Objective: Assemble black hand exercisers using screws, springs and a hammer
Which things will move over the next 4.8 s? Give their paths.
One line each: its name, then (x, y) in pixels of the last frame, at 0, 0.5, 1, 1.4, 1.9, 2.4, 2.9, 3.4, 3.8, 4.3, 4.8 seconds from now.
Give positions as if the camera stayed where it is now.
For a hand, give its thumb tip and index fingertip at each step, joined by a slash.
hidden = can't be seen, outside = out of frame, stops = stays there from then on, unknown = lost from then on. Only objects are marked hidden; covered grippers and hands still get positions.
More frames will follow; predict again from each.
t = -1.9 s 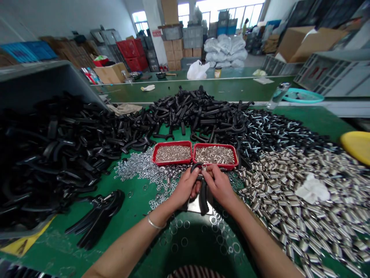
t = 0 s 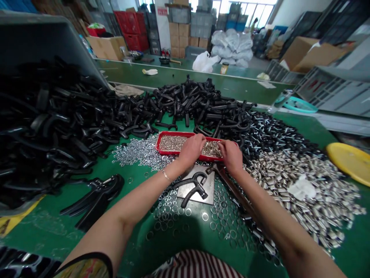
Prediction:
black hand exerciser: (193, 187) (196, 188) (197, 187) (196, 186) (198, 184) (198, 186) (198, 186) (201, 192) (205, 192) (199, 186) (198, 187)
wooden-handled hammer: (238, 196) (238, 196) (238, 196) (242, 195) (246, 204) (239, 204) (241, 203) (279, 200) (286, 200) stops
small red-handled tool: hidden hidden hidden hidden (220, 173) (220, 173) (220, 173) (220, 173) (221, 172) (216, 169) (205, 166)
left hand: (205, 142)/(204, 142) (198, 178)/(197, 180) (198, 178)/(197, 180) (199, 182)/(197, 185) (197, 191)/(198, 181) (198, 191)/(191, 160) (199, 190)/(191, 160) (195, 177)/(194, 162) (203, 191)/(199, 182) (198, 185)/(196, 176) (196, 187)/(196, 177)
right hand: (220, 145)/(219, 146) (213, 176)/(212, 179) (207, 175)/(208, 177) (224, 181)/(228, 181) (227, 194)/(226, 195) (213, 192)/(214, 193) (216, 188)/(217, 190) (256, 179)/(257, 180) (223, 177)/(226, 177) (218, 166)/(220, 166) (207, 167)/(208, 169)

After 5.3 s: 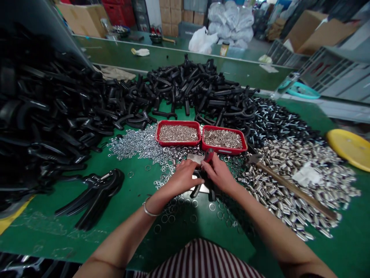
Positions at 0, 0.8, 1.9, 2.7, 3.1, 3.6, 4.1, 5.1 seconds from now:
small red-handled tool: (207, 159) (219, 164) hidden hidden hidden hidden (225, 163) (225, 163)
left hand: (203, 181)/(200, 169) (202, 178)/(200, 168) (167, 130)/(168, 132) (200, 164)/(198, 165) (205, 170)/(203, 170) (202, 174)/(205, 171) (200, 174)/(201, 171) (199, 174)/(200, 170)
right hand: (203, 165)/(206, 164) (212, 167)/(214, 165) (197, 140)/(197, 143) (186, 132)/(185, 131) (190, 129)/(186, 128) (223, 163)/(223, 164) (207, 172)/(205, 173) (204, 170)/(204, 172)

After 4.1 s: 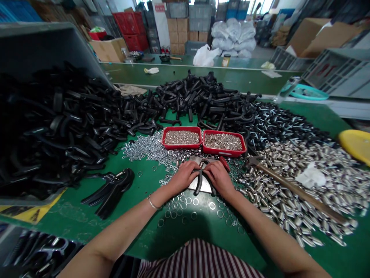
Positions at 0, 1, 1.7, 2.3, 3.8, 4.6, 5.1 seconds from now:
wooden-handled hammer: (294, 188) (294, 188) (294, 188) (294, 188) (294, 188) (298, 188) (249, 189)
right hand: (205, 171)/(205, 173) (203, 170)/(204, 171) (203, 158)/(204, 161) (204, 158)/(205, 160) (203, 161)/(205, 163) (273, 177)/(280, 177) (221, 167)/(222, 168)

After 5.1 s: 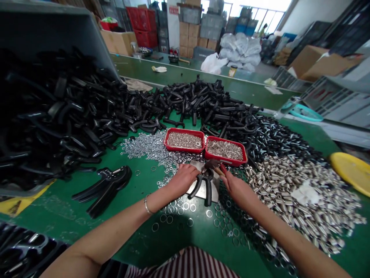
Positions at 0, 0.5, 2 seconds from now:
wooden-handled hammer: (249, 201) (249, 201) (289, 202)
left hand: (198, 178)/(200, 175) (196, 177)/(200, 166) (205, 188)/(205, 189)
right hand: (223, 176)/(222, 177) (222, 180)/(223, 185) (219, 166)/(219, 168)

